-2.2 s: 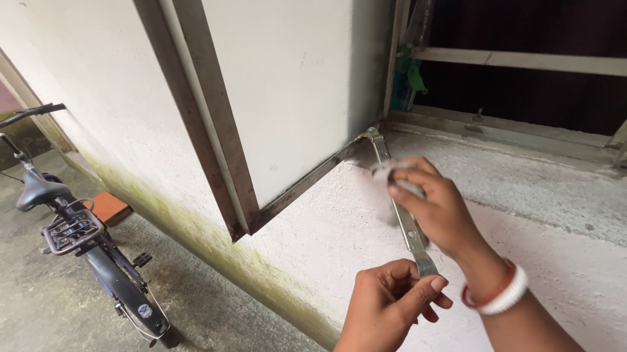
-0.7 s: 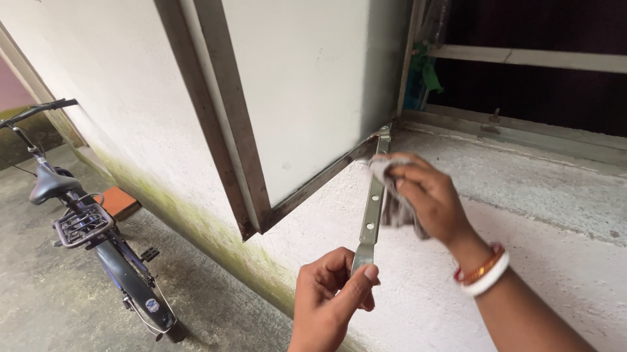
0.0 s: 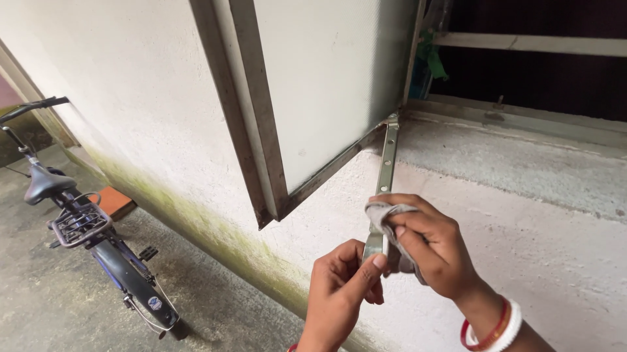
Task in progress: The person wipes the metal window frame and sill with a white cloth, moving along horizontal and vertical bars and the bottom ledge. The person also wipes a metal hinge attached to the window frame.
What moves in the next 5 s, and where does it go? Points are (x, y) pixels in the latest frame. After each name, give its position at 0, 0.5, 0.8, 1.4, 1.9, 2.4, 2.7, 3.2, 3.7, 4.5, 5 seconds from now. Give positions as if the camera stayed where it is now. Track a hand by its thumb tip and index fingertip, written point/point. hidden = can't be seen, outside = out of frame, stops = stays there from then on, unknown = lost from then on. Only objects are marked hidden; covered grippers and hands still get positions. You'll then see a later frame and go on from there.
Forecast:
white-grey cleaning cloth: (390, 227) (389, 238) (392, 238) (371, 260) (394, 261) (381, 213) (385, 145) (379, 165) (369, 184) (342, 229) (327, 245)
perforated metal window stay arm: (385, 184) (384, 183) (386, 182) (383, 185) (378, 180) (371, 176) (366, 178) (357, 178) (354, 176) stops
left hand: (380, 256)/(378, 273) (370, 264)/(387, 262) (365, 263)/(374, 258) (316, 248)/(368, 241) (326, 254)/(360, 241) (342, 250)/(358, 246) (337, 245)/(349, 241) (319, 237)/(331, 232) (314, 232)/(326, 225) (311, 238)/(324, 231) (309, 242)/(321, 236)
right hand: (403, 225)/(382, 225) (399, 245)/(376, 241) (393, 235)/(375, 230) (376, 274)/(363, 266) (402, 261)/(380, 257) (384, 203)/(376, 186) (391, 146)/(377, 142) (385, 153)/(372, 144) (376, 177)/(363, 163) (347, 218)/(328, 209) (325, 249)/(312, 243)

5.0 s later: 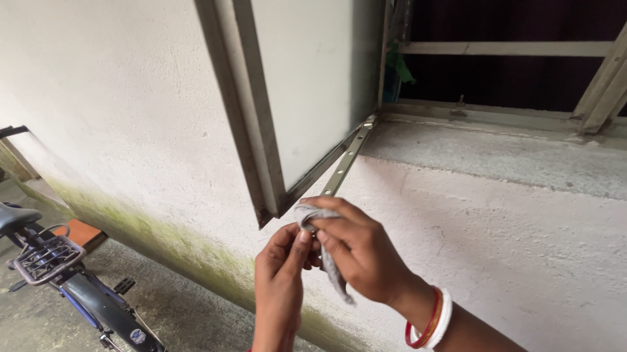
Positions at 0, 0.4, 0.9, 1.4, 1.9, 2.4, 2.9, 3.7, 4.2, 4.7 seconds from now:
white-grey cleaning cloth: (321, 233) (331, 226) (525, 172) outside (623, 135) outside outside outside outside outside
perforated metal window stay arm: (340, 172) (349, 164) (343, 180) (377, 169) stops
left hand: (305, 235)/(315, 229) (296, 236)/(307, 232) (284, 255)/(299, 239) (470, 221)/(471, 214) (624, 153)/(599, 126) (614, 163)/(595, 136) (606, 170)/(594, 138) (615, 173)/(591, 140) (616, 177)/(592, 141) (620, 176)/(594, 140)
right hand: (320, 236)/(308, 233) (337, 248)/(323, 234) (522, 188)/(517, 190) outside outside/(624, 140) outside outside outside/(621, 151) outside outside

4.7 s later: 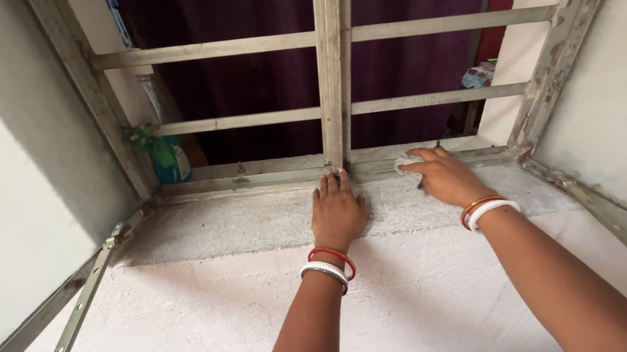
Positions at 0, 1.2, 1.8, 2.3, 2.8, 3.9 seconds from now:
white-grey cleaning cloth: (408, 164) (479, 156) (475, 151) (472, 152) (455, 149) (435, 153)
right hand: (429, 178)/(401, 167) (485, 170)/(478, 151) (470, 163)/(473, 148) (469, 167)/(470, 147) (448, 164)/(453, 145) (435, 168)/(427, 153)

